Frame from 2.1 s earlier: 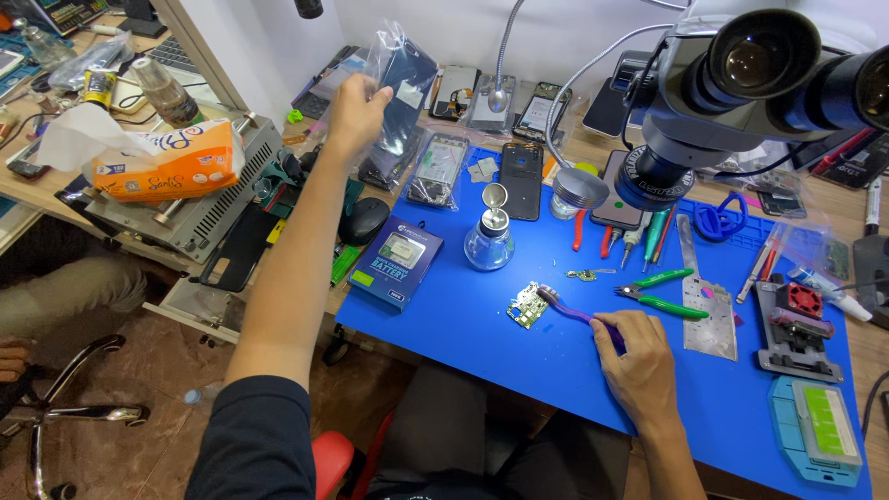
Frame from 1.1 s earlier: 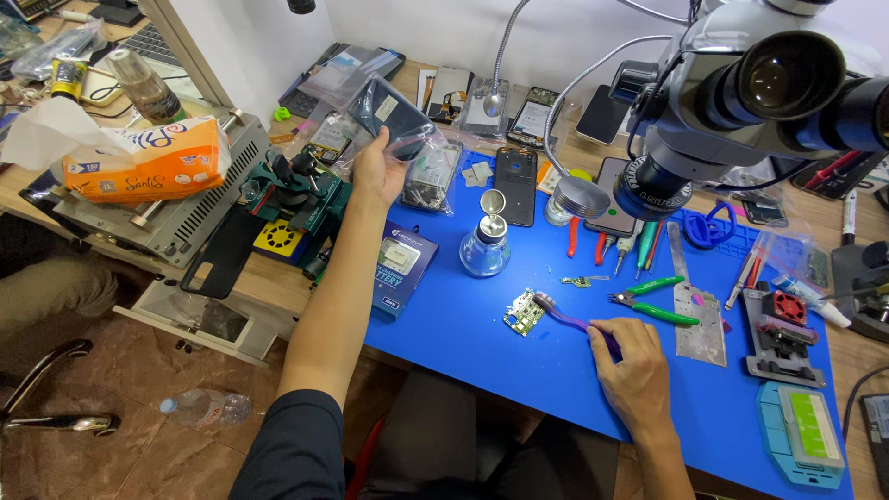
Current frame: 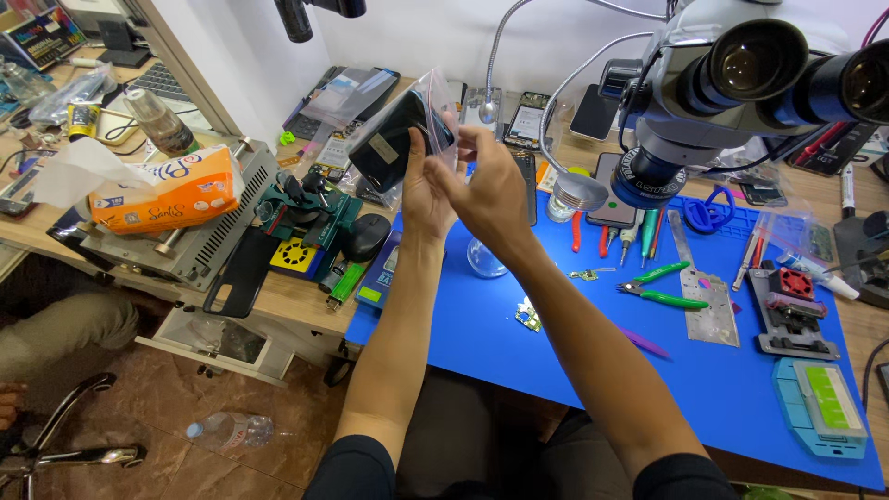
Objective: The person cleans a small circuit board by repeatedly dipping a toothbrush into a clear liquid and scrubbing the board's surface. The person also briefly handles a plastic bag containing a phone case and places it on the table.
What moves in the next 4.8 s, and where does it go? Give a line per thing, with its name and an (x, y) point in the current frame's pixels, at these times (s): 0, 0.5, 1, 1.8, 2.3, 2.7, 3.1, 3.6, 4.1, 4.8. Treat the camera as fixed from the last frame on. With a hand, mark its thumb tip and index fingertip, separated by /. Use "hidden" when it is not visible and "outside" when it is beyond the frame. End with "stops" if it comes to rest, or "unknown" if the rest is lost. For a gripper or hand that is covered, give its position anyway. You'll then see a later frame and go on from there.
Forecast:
clear zip bag with dark blue phone case: (399, 136) (419, 136) (407, 164) (415, 175) (418, 186) stops
left hand: (412, 121)/(438, 112) (396, 146)/(398, 146) (370, 115)/(380, 111) (372, 124)/(377, 124) (389, 140)/(391, 137) (410, 145)/(406, 138) (415, 151)/(408, 135) (396, 145)/(401, 144) stops
right hand: (429, 165)/(460, 136) (440, 86)/(437, 93) (442, 112)/(439, 114) (448, 123)/(443, 124) (436, 137)/(441, 128) (430, 145)/(433, 134) (422, 150)/(424, 145) (428, 146)/(428, 146) (419, 145)/(422, 146) (424, 148)/(430, 150)

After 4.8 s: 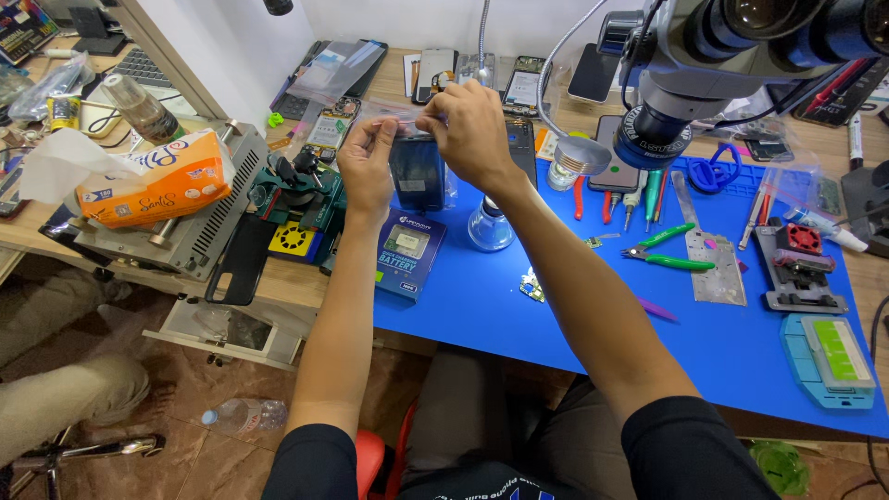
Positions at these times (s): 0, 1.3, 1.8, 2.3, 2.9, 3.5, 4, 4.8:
clear zip bag with dark blue phone case: (417, 165) (374, 73) (388, 59) (381, 49) (378, 69) (387, 137) stops
purple toothbrush: (650, 307) (593, 279) (597, 280) (593, 279) (594, 282) (597, 273) (586, 277) (573, 287)
small green circuit board: (532, 285) (532, 285) (532, 285) (532, 285) (532, 285) (532, 285) (538, 280) (496, 251)
left hand: (391, 122)/(399, 120) (360, 55)/(344, 75) (420, 87)/(370, 61) (402, 85)/(379, 58) (379, 99)/(369, 65) (379, 136)/(363, 114) (550, 300)/(525, 276) (501, 268)/(485, 249)
right hand: (417, 119)/(424, 121) (597, 261)/(593, 248) (616, 271)/(606, 270) (611, 272)/(603, 273) (618, 275)/(615, 259) (613, 278)/(610, 272) (598, 284)/(599, 281) (585, 292)/(583, 290)

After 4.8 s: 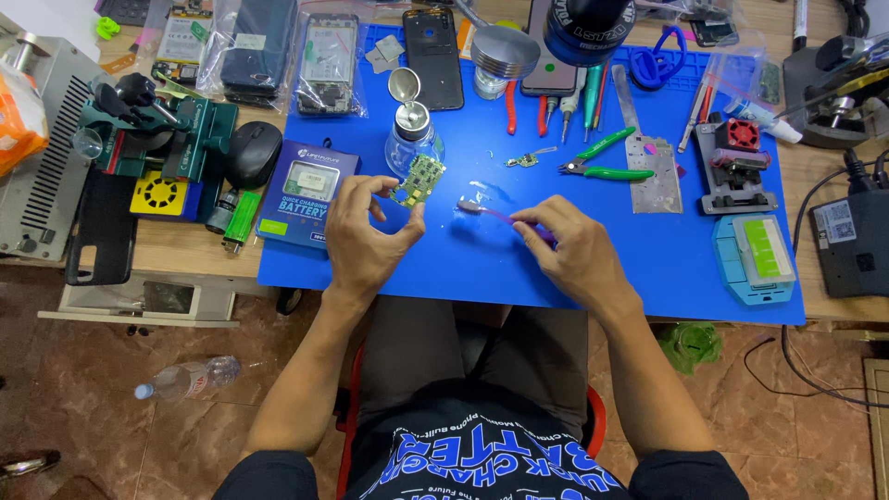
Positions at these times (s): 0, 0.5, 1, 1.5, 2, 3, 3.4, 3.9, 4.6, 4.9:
purple toothbrush: (503, 217) (444, 218) (446, 228) (559, 184) (505, 223) (464, 124) (453, 125) (454, 124) (514, 217) (515, 206)
small green circuit board: (418, 181) (376, 164) (325, 154) (491, 207) (480, 206) stops
left hand: (419, 205)/(396, 184) (375, 189)/(351, 170) (329, 181)/(299, 164) (493, 228)/(470, 205) (484, 235)/(458, 217) (423, 138)/(394, 114) (421, 139)/(395, 114) (420, 136)/(394, 113) (485, 232)/(461, 212) (483, 232)/(455, 214)
right hand: (515, 223)/(513, 220) (455, 229)/(456, 221) (454, 238)/(468, 221) (576, 202)/(566, 191) (518, 233)/(516, 233) (485, 142)/(474, 124) (476, 141)/(466, 133) (473, 143)/(467, 136) (529, 230)/(530, 224) (526, 215)/(530, 216)

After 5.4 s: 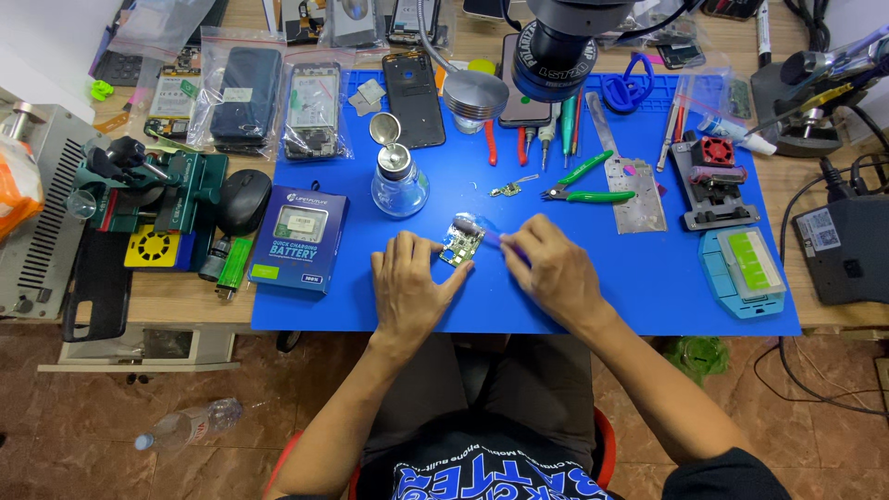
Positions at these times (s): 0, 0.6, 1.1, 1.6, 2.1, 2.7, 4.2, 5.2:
purple toothbrush: (495, 237) (509, 234) (512, 236) (517, 236) (501, 252) (486, 244) (497, 224) (495, 233)
left hand: (471, 263)/(437, 254) (472, 263)/(437, 256) (478, 270)/(440, 256) (466, 268)/(461, 200) (466, 269)/(453, 194) stops
right hand: (505, 247)/(511, 247) (521, 243)/(527, 244) (528, 244)/(529, 245) (528, 237)/(530, 236) (510, 255)/(522, 255) (492, 244)/(510, 245) (504, 224)/(519, 234) (504, 229)/(523, 237)

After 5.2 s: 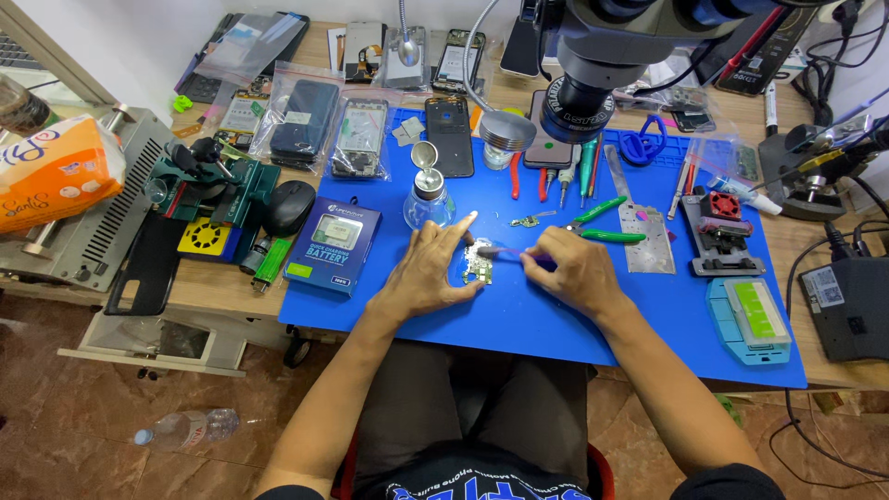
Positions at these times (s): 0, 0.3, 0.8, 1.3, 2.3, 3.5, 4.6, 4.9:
right hand: (522, 253)/(540, 262) (518, 253)/(535, 262) (511, 264)/(530, 271) (509, 266)/(526, 273) (526, 271)/(545, 277) (520, 255)/(535, 268) (538, 261)/(552, 271) (539, 256)/(549, 265)

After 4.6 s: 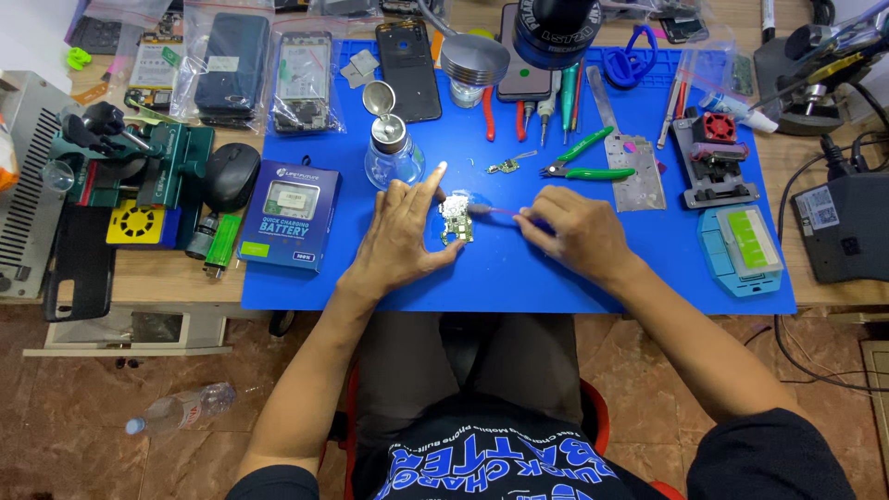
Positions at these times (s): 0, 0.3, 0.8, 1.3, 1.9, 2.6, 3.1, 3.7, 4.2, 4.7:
purple toothbrush: (508, 212) (513, 205) (492, 232) (499, 233) (501, 246) (491, 217) (485, 209) (487, 219) (475, 219) (478, 208)
left hand: (459, 245)/(441, 166) (465, 245)/(431, 164) (460, 240)/(442, 172) (454, 243)/(441, 216) (452, 241)/(442, 217) (454, 236)/(438, 195) (435, 252)/(424, 187) (449, 245)/(426, 221) (448, 244)/(413, 207) (448, 243)/(412, 199)
right hand: (521, 212)/(536, 222) (522, 206)/(533, 216) (499, 231)/(515, 237) (507, 235)/(525, 244) (509, 243)/(527, 253) (498, 219)/(516, 231) (492, 212)/(507, 222) (507, 234)/(504, 232) (497, 231)/(494, 230) (496, 220)/(496, 220)

